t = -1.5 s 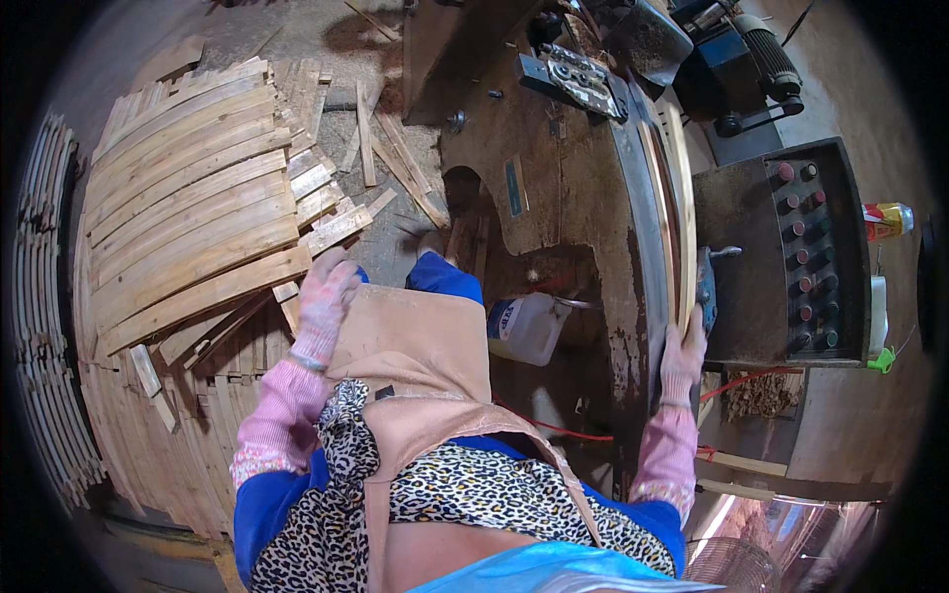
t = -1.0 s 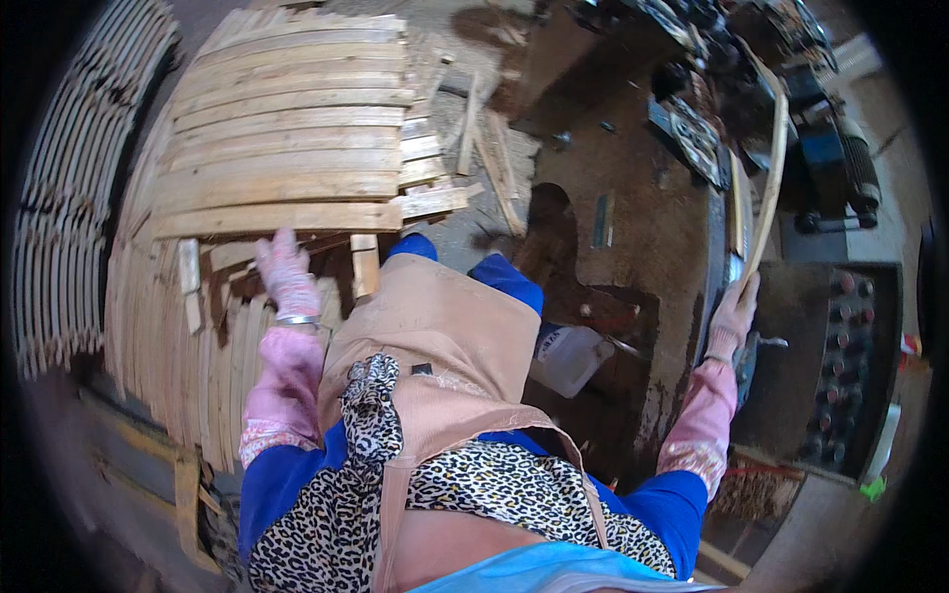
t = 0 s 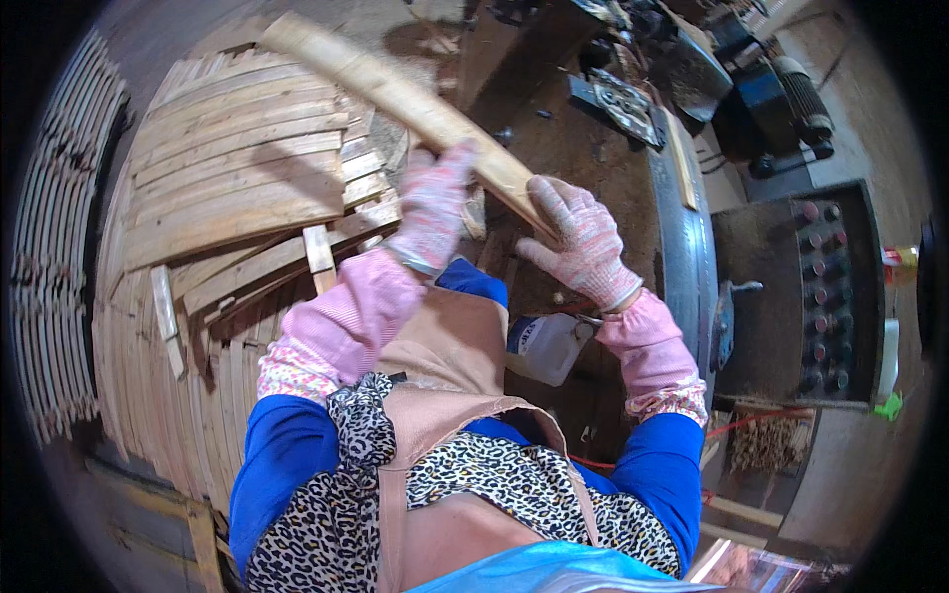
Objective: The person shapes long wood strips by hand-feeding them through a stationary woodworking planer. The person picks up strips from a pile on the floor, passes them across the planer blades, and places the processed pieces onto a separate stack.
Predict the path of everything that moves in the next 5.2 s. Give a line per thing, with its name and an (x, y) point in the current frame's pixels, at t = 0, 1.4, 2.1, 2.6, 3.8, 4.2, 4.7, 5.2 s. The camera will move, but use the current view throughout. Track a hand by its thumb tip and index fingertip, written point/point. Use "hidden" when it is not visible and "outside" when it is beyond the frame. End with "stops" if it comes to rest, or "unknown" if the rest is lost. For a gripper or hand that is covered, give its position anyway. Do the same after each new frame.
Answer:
pale wood strip: (415, 111) (690, 211) (683, 150) hidden hidden hidden hidden hidden
pale wood strip: (234, 233) (246, 237) (498, 82) (717, 197) (682, 167) (683, 134) hidden hidden
pale wood strip: (233, 211) (233, 211) (233, 211) (233, 211) (283, 182) (667, 170) (726, 135) (694, 235)
left hand: (463, 143)/(456, 140) (243, 247)/(225, 239) (520, 136)/(524, 126) (365, 202)/(372, 200) (267, 170)/(268, 171) (530, 162)/(530, 152) (383, 182)/(379, 177) (216, 221)/(230, 201)
right hand: (545, 241)/(554, 183) (696, 304)/(716, 287) (589, 237)/(604, 189) (700, 308)/(723, 291) (684, 209)/(696, 200) (663, 309)/(693, 280) (712, 232)/(730, 224) (689, 363)/(701, 351)

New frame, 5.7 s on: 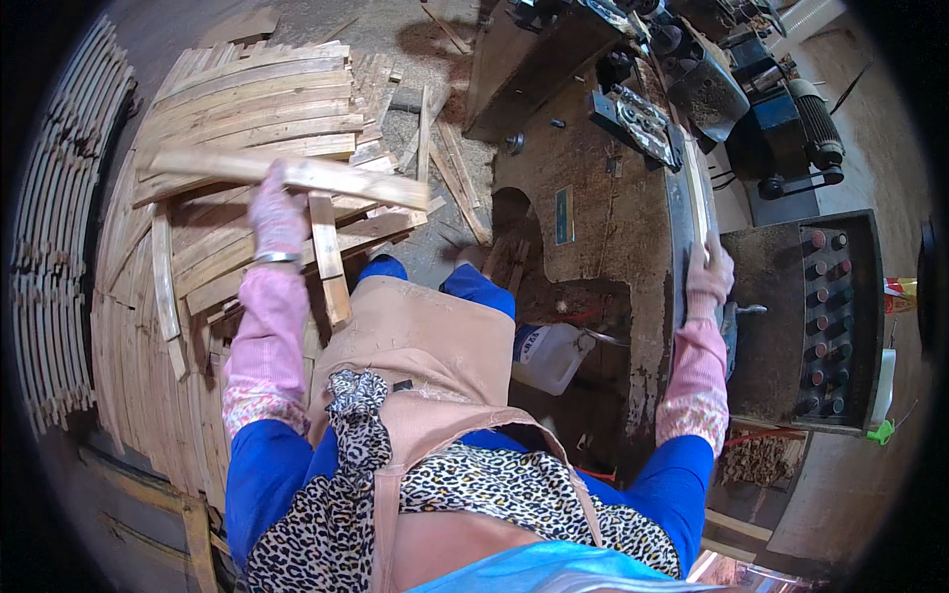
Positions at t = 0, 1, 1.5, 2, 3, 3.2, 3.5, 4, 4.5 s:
pale wood strip: (289, 175) (726, 147) (697, 239) (696, 188) hidden hidden hidden hidden hidden
pale wood strip: (242, 172) (242, 172) (226, 178) (274, 166) (746, 184) (738, 132) (698, 219) (697, 189) (697, 160)
pale wood strip: (246, 135) (246, 135) (246, 135) (246, 135) (246, 135) (246, 135) (243, 154) (273, 151) (546, 89)
left hand: (274, 162)/(274, 164) (389, 192)/(395, 186) (219, 178)/(241, 181) (254, 161)/(259, 166) (398, 193)/(399, 187) (376, 168)/(374, 165) (230, 157)/(241, 165) (256, 140)/(253, 150) (502, 128)/(495, 117)
right hand: (690, 240)/(699, 230) (713, 252)/(732, 238) (693, 352)/(708, 337) (699, 249)/(709, 237) (712, 284)/(737, 269) (709, 225)/(732, 218) (691, 329)/(704, 316) (699, 264)/(704, 260) (603, 249)/(627, 203)

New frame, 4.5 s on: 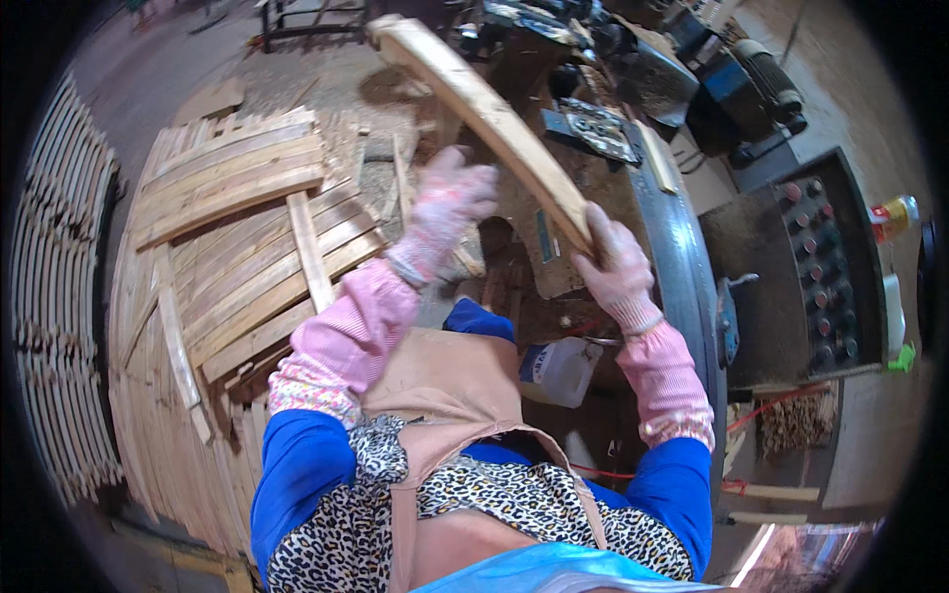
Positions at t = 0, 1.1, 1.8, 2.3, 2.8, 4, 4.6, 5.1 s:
pale wood strip: (489, 126) (675, 224) (676, 185) (676, 185) hidden hidden hidden hidden
pale wood strip: (228, 205) (231, 207) (313, 122) (700, 243) (716, 138) (662, 175) hidden hidden
narrow wood strip: (310, 255) (310, 255) (310, 255) (310, 255) (301, 335) (404, 220) (703, 269) (689, 144)
left hand: (466, 167)/(459, 157) (238, 190)/(237, 202) (355, 157)/(359, 157) (343, 192)/(316, 167) (298, 275)/(286, 244) (371, 107)/(356, 84) (453, 231)/(451, 218) (264, 211)/(239, 209)
right hand: (583, 262)/(597, 213) (689, 342)/(700, 325) (623, 204)/(629, 184) (688, 362)/(711, 330) (701, 220)/(718, 210) (555, 252)/(556, 201) (698, 380)/(719, 358) (696, 250)/(708, 237)

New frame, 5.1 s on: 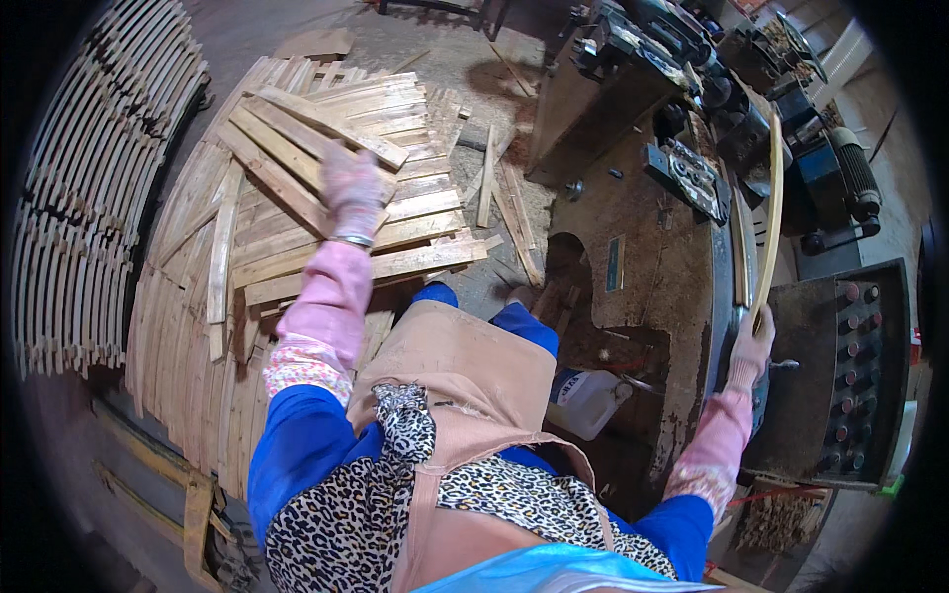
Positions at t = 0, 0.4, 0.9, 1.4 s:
narrow wood strip: (773, 215) (738, 321) (740, 249) (746, 222)
pale wood strip: (274, 178) (292, 194) (349, 181) (727, 254)
left hand: (360, 157)/(335, 147) (276, 161)/(273, 178) (338, 150)/(332, 143) (598, 188)/(595, 176)
right hand: (752, 320)/(765, 311) (717, 441)/(730, 429) (731, 307)/(735, 298) (697, 395)/(730, 371)

